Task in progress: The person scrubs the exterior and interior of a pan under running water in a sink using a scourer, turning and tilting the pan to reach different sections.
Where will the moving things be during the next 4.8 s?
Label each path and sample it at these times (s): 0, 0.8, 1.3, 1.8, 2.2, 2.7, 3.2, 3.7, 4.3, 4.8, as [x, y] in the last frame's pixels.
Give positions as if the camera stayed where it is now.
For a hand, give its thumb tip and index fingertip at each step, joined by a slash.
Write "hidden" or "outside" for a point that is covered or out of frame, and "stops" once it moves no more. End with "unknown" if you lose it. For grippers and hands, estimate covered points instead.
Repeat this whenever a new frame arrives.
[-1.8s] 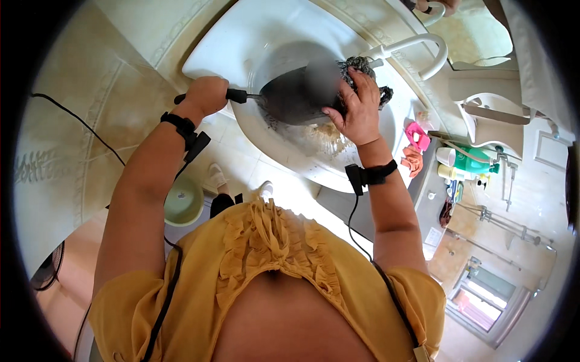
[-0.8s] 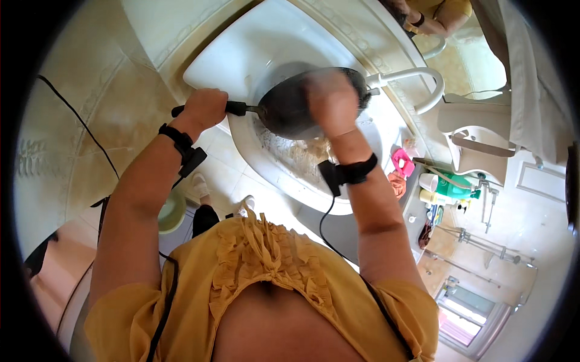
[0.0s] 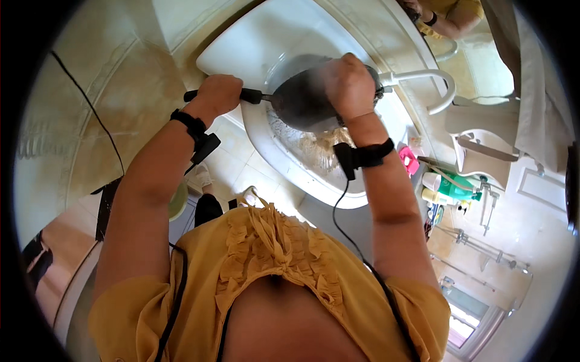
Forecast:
black wok with handle: [313, 98] [311, 91] [306, 85] [293, 86] [299, 119] [299, 123] [325, 112] [339, 124] [326, 110] [338, 111]
steel wool scourer: [349, 80] [370, 99] [355, 103] [364, 81] [354, 108] [348, 108] [357, 112] [351, 116] [368, 116] [353, 137]
left hand: [232, 93]/[229, 94] [226, 95]/[221, 92] [221, 94]/[217, 91] [220, 91]/[217, 89] [220, 99]/[219, 96] [221, 103]/[222, 93] [342, 67]/[330, 63] [382, 85]/[372, 65] [368, 85]/[353, 81] [369, 84]/[351, 77]
right hand: [331, 68]/[334, 68] [361, 91]/[364, 91] [351, 100]/[356, 100] [337, 61]/[345, 60] [335, 103]/[345, 107] [337, 103]/[345, 110] [352, 73]/[351, 88] [374, 73]/[364, 80] [369, 114]/[381, 109] [368, 118]/[368, 113]

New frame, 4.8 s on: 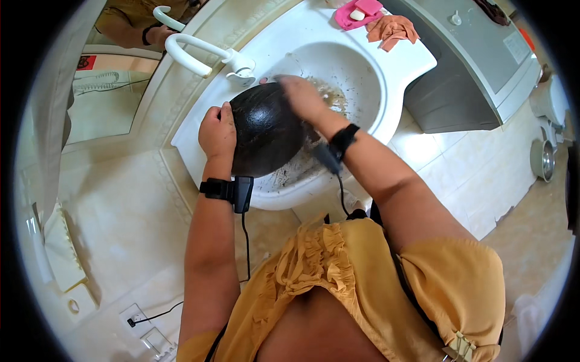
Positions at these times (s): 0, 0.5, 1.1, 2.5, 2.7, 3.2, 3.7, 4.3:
steel wool scourer: [297, 107] [300, 109] [287, 96] [274, 94] [297, 91] [295, 98] [302, 97] [295, 99]
left hand: [228, 103]/[226, 117] [227, 111]/[227, 125] [225, 109]/[227, 120] [218, 111]/[219, 124] [219, 106]/[219, 117] [217, 102]/[218, 113] [228, 121]/[229, 134] [219, 124]/[219, 150]
right hand: [272, 92]/[270, 87] [264, 99]/[262, 94] [273, 89]/[270, 90] [277, 92]/[274, 82] [291, 88]/[293, 89] [306, 75]/[300, 80] [296, 93]/[291, 100] [302, 85]/[294, 100]

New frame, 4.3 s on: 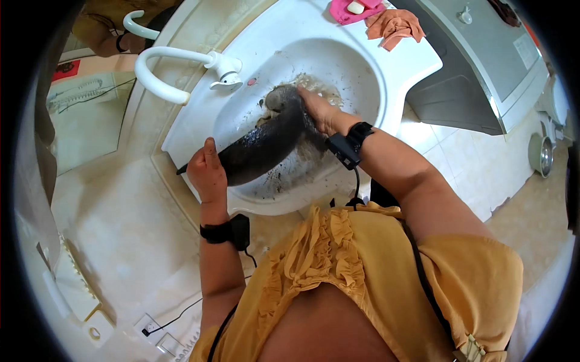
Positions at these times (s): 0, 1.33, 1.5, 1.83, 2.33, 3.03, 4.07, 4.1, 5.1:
black wok with handle: [261, 145] [231, 112] [223, 113] [222, 136] [209, 158] [210, 157] [215, 118] [214, 119] [230, 111]
steel wool scourer: [290, 100] [353, 20] [319, 8] [275, 49] [212, 76] [133, 146] outside outside [182, 25]
left hand: [210, 137]/[213, 162] [146, 167]/[164, 136] [154, 172]/[168, 143] [172, 186]/[185, 159] [138, 172]/[166, 168] [129, 166]/[160, 160] [128, 125]/[161, 126] [130, 125]/[162, 127] [140, 99]/[168, 104]
right hand: [298, 86]/[290, 99] [122, 7]/outside [112, 46]/[192, 9] [127, 101]/[158, 67] [116, 129]/[170, 85] [124, 158]/[143, 130] unknown

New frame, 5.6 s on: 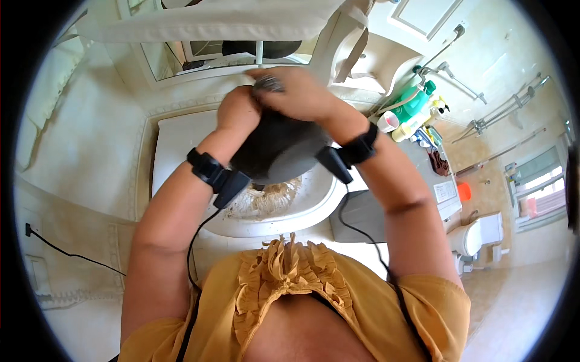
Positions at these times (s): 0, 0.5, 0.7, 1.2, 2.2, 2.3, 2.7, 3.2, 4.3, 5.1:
black wok with handle: [279, 138] [284, 135] [279, 136] [284, 139] [290, 145] [294, 149] [283, 143] [278, 141] [264, 130] [275, 138]
steel wool scourer: [269, 86] [299, 74] [316, 81] [301, 80] [300, 83] [281, 83] [333, 94] [345, 111] [330, 95] [286, 77]
left hand: [263, 85]/[255, 101] [263, 83]/[254, 103] [250, 82]/[244, 103] [264, 88]/[255, 106] [268, 91]/[260, 110] [272, 95]/[264, 109] [259, 87]/[252, 101] [249, 84]/[244, 103] [234, 87]/[226, 89] [247, 84]/[240, 96]
right hand: [273, 91]/[267, 76] [296, 88]/[293, 80] [306, 88]/[307, 85] [296, 89]/[300, 90] [287, 89]/[305, 95] [270, 90]/[298, 99] [327, 88]/[327, 97] [341, 98]/[336, 105] [326, 87]/[322, 88] [280, 86]/[293, 89]

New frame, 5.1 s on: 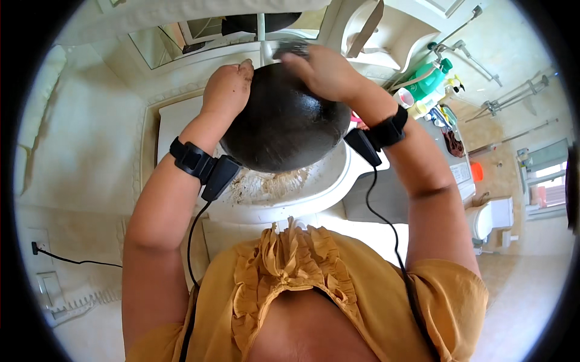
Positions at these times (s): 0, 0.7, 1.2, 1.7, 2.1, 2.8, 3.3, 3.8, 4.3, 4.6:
black wok with handle: [285, 118] [290, 115] [286, 114] [307, 116] [299, 112] [298, 114] [280, 104] [273, 109] [299, 114] [320, 115]
steel wool scourer: [293, 52] [350, 77] [347, 75] [350, 37] [331, 61] [327, 76] [327, 74] [258, 88] [302, 74] [327, 76]
left hand: [249, 62]/[242, 76] [250, 57]/[245, 75] [248, 59]/[241, 71] [280, 56]/[271, 76] [273, 54]/[264, 74] [271, 58]/[258, 75] [243, 49]/[234, 71] [240, 52]/[237, 68] [277, 68]/[269, 78] [270, 83]/[275, 105]
right hand: [287, 62]/[302, 64] [342, 67]/[335, 73] [341, 65]/[335, 70] [364, 12]/[338, 20] [321, 69]/[327, 43] [326, 75]/[330, 56] [323, 70]/[327, 51] [264, 78]/[261, 47] [295, 62]/[294, 56] [308, 74]/[314, 62]

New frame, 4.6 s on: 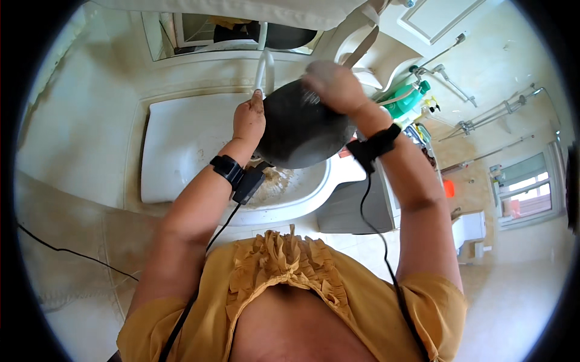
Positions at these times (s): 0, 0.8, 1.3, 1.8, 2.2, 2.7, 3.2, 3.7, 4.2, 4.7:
black wok with handle: [304, 124] [293, 127] [251, 122] [234, 114] [236, 117] [228, 148] [236, 143] [236, 133] [242, 146] [228, 127]
steel wool scourer: [314, 89] [326, 96] [242, 79] [216, 111] [257, 94] [241, 148] [233, 151] [278, 119] [288, 119] [296, 111]
left hand: [260, 91]/[261, 113] [234, 92]/[244, 111] [229, 61]/[224, 74] [194, 66]/[189, 80] [188, 84]/[185, 97] [179, 137]/[177, 164] [175, 130]/[181, 155] [168, 122]/[185, 137] [183, 133]/[182, 153] [186, 63]/[187, 74]
right hand: [297, 85]/[303, 75] [319, 82]/[320, 77] [232, 88]/[247, 57] [215, 101]/[217, 75] [252, 80]/[253, 62] [238, 150]/[243, 113] [230, 160]/[243, 128] [266, 114]/[275, 98] [287, 101]/[274, 99] [286, 113]/[277, 115]

